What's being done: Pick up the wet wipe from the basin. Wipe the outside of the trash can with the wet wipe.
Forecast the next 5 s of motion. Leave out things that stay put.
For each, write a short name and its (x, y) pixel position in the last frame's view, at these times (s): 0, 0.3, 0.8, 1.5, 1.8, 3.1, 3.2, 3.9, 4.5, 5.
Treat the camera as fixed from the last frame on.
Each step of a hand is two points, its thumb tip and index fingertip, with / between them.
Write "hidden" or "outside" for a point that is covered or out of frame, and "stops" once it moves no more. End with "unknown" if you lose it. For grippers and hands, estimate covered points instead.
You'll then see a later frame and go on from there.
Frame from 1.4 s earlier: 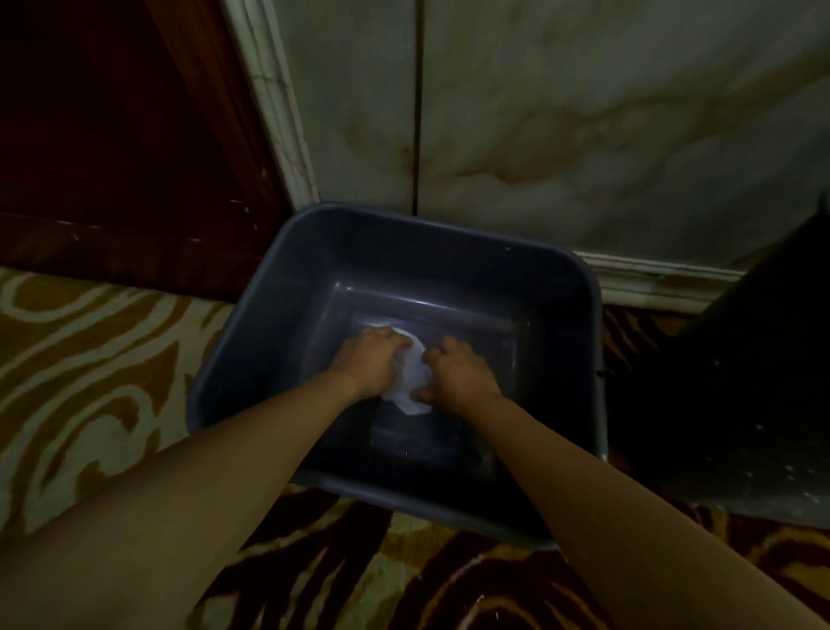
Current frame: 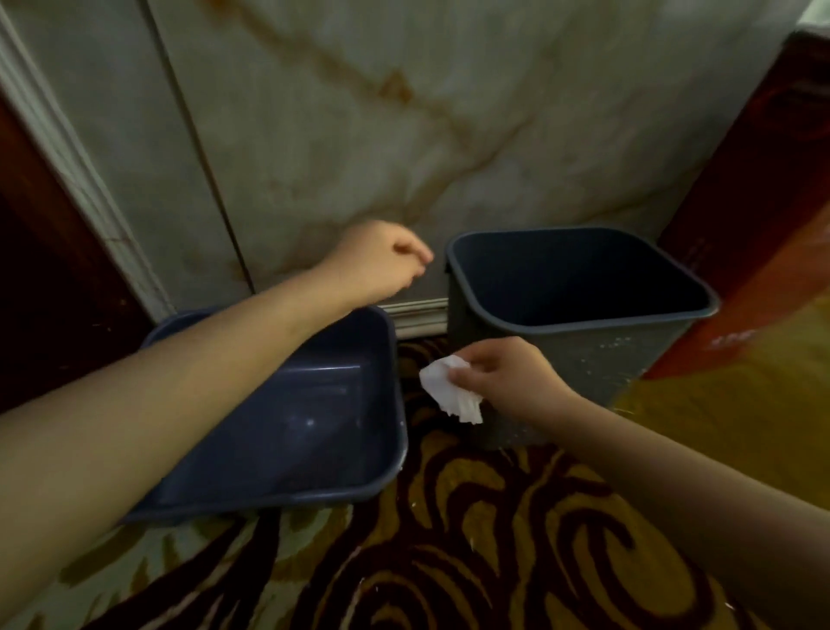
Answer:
white wet wipe: (450, 388) (582, 411) (683, 322) (548, 288) (637, 336) (583, 360) (523, 353) (672, 426) (630, 423) (708, 448)
gray plastic trash can: (571, 325) (573, 339) (581, 377) (603, 416) (578, 413) (593, 401) stops
left hand: (413, 258)/(434, 256) (595, 346)/(574, 342) (550, 268)/(539, 274) (523, 327)/(527, 343) (506, 333)/(505, 341) (503, 321)/(508, 343) (504, 321)/(512, 341) (503, 319)/(507, 337) (503, 319)/(505, 333) (504, 313)/(502, 354)
right hand: (448, 365)/(442, 365) (594, 395)/(590, 398) (724, 314)/(712, 308) (558, 310)/(565, 277) (630, 346)/(647, 330) (581, 382)/(596, 348) (522, 388)/(530, 343) (662, 440)/(677, 414) (628, 452)/(642, 413) (690, 455)/(712, 434)

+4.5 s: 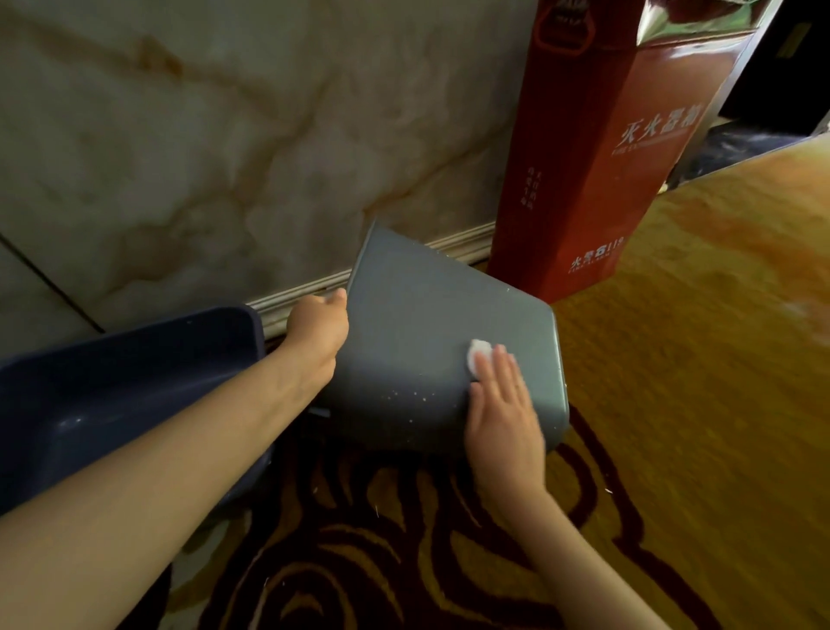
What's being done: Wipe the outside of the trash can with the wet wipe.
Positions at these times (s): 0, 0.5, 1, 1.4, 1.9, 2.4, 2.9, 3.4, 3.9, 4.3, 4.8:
white wet wipe: (480, 356) (554, 360) (477, 234) (497, 263) (536, 353) (450, 352) (429, 306) (421, 242) (416, 205) (463, 178) (438, 171)
gray plastic trash can: (441, 348) (442, 344) (452, 325) (447, 332) (431, 337) (429, 343) (432, 315) (440, 324) (425, 307) (455, 292) (443, 277)
left hand: (337, 285)/(346, 299) (336, 279)/(341, 321) (351, 264)/(353, 304) (344, 265)/(348, 309) (322, 280)/(329, 318) (335, 307)/(353, 312) (379, 340)/(397, 261) (391, 223)/(399, 187) (398, 161)/(413, 193) (428, 181)/(449, 169) (408, 179)/(418, 177)
right hand: (473, 384)/(484, 344) (535, 371)/(556, 347) (466, 256)/(478, 227) (492, 283)/(498, 259) (520, 369)/(536, 342) (442, 379)/(452, 341) (419, 340)/(429, 296) (410, 285)/(419, 236) (408, 240)/(414, 195) (452, 208)/(462, 169) (429, 202)/(442, 162)

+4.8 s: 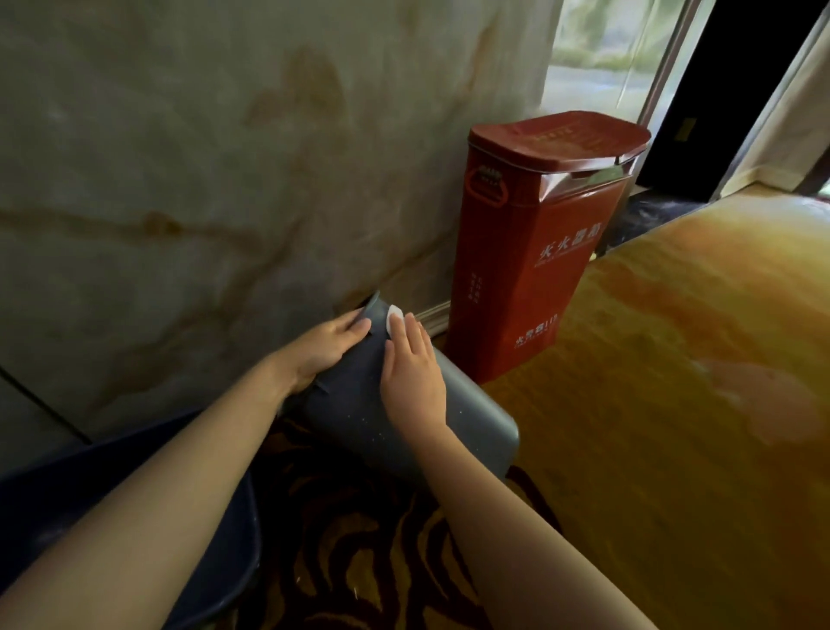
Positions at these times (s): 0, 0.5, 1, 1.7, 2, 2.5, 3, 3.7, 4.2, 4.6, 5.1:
white wet wipe: (394, 317) (493, 436) (400, 391) (508, 436) (401, 407) (427, 424) (384, 436) (378, 413) (422, 404) (527, 457) (383, 422)
gray plastic trash can: (402, 396) (392, 432) (380, 454) (394, 452) (397, 449) (395, 455) (401, 442) (421, 492) (427, 484) stops
left hand: (371, 324)/(379, 313) (394, 360)/(412, 344) (356, 385)/(371, 360) (344, 386)/(361, 373) (352, 374)/(371, 363) (332, 379)/(354, 374) (337, 366)/(354, 354) (384, 374)/(401, 415) (373, 444)/(397, 424) (367, 438)/(390, 418) (367, 434)/(393, 418)
right hand: (388, 342)/(397, 308) (497, 446)/(499, 431) (390, 417)/(407, 378) (500, 452)/(514, 426) (382, 438)/(400, 394) (420, 452)/(431, 411) (374, 465)/(381, 420) (388, 426)/(379, 409) (420, 426)/(425, 392) (526, 473)/(537, 449) (358, 477)/(373, 420)

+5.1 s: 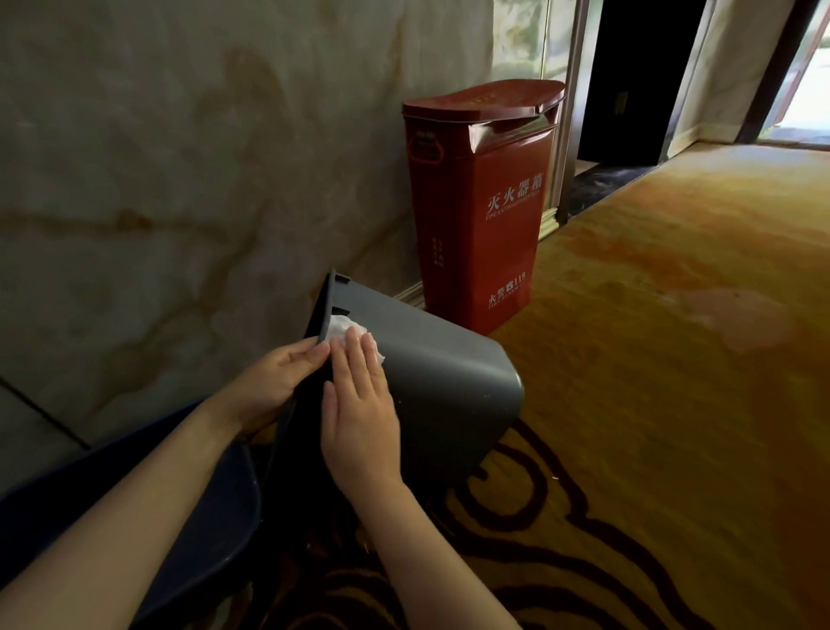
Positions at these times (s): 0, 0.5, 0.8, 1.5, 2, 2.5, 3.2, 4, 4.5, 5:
white wet wipe: (345, 331) (492, 356) (389, 332) (347, 323) (399, 311) (485, 375) (354, 340) (315, 368) (454, 405) (414, 387)
gray plastic trash can: (399, 390) (381, 388) (379, 389) (378, 392) (386, 372) (371, 376) (371, 373) (368, 372) stops
left hand: (332, 343)/(359, 336) (322, 322)/(349, 328) (315, 312)/(341, 320) (350, 284)/(363, 315) (356, 348)/(371, 302) (324, 348)/(332, 307) (318, 325)/(326, 306) (312, 319)/(318, 301) (316, 316)/(320, 298) (311, 314)/(312, 297)
right hand: (329, 379)/(337, 333) (478, 376)/(494, 354) (370, 368)/(385, 329) (323, 372)/(338, 327) (383, 347)/(398, 311) (471, 381)/(488, 368) (348, 380)/(353, 344) (301, 412)/(304, 371) (443, 429)/(456, 403) (399, 417)/(415, 385)

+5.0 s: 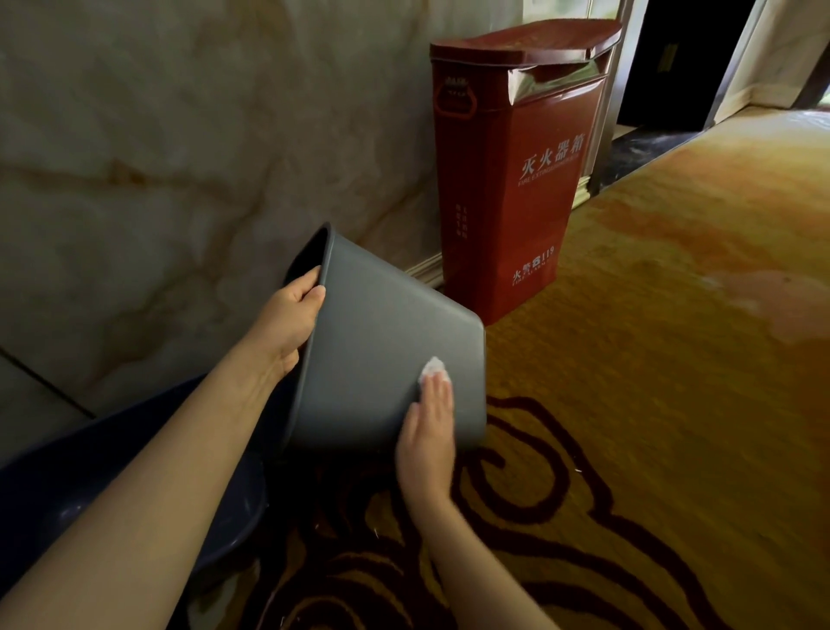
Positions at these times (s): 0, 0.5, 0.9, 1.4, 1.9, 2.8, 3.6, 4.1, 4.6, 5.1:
white wet wipe: (433, 372) (394, 392) (470, 382) (473, 368) (473, 358) (478, 340) (379, 331) (418, 338) (339, 321) (355, 283)
gray plastic trash can: (380, 348) (386, 343) (379, 343) (385, 331) (387, 334) (388, 354) (387, 353) (390, 343) (398, 339) (396, 320)
left hand: (322, 287)/(324, 267) (338, 277)/(338, 258) (360, 277)/(361, 305) (375, 315)/(373, 308) (388, 314)/(410, 319) (318, 264)/(340, 283) (312, 260)/(328, 279) (316, 246)/(327, 268) (324, 243)/(337, 263) (344, 297)/(362, 283)
right hand: (417, 403)/(434, 368) (388, 444)/(395, 395) (466, 406)/(475, 377) (477, 388)/(476, 364) (473, 375)/(475, 352) (471, 377)/(480, 337) (382, 390)/(378, 335) (412, 385)/(415, 339) (339, 367)/(335, 335) (360, 317)/(356, 292)

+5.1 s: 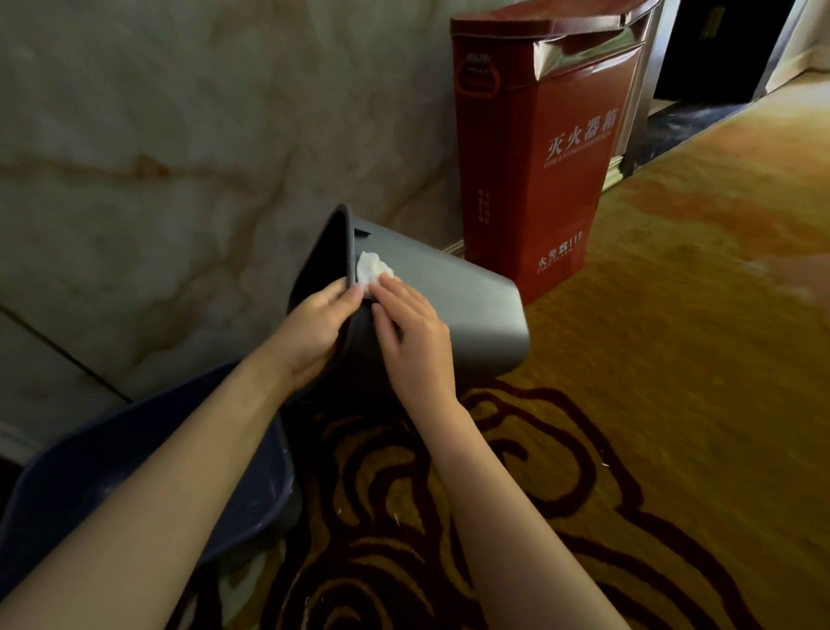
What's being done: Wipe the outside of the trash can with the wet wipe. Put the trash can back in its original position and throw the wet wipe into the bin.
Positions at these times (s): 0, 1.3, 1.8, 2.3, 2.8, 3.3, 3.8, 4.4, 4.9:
white wet wipe: (372, 271) (498, 308) (372, 305) (492, 353) (369, 275) (558, 323) (496, 431) (468, 381) (463, 358)
gray plastic trash can: (415, 309) (425, 355) (431, 346) (420, 356) (428, 357) (427, 348) (417, 348) (339, 347) (363, 346)
left hand: (362, 286)/(381, 272) (358, 247)/(375, 261) (358, 239)/(376, 259) (355, 248)/(375, 264) (369, 248)/(395, 276) (410, 319)/(386, 278) (389, 347)/(368, 313) (381, 326)/(384, 299) (369, 356)/(368, 345)
right hand: (377, 307)/(374, 281) (487, 346)/(500, 312) (355, 367)/(360, 324) (486, 366)/(479, 362) (376, 296)/(365, 272) (561, 325)/(559, 320) (503, 422)/(505, 420) (475, 372)/(475, 363) (473, 342)/(469, 341)

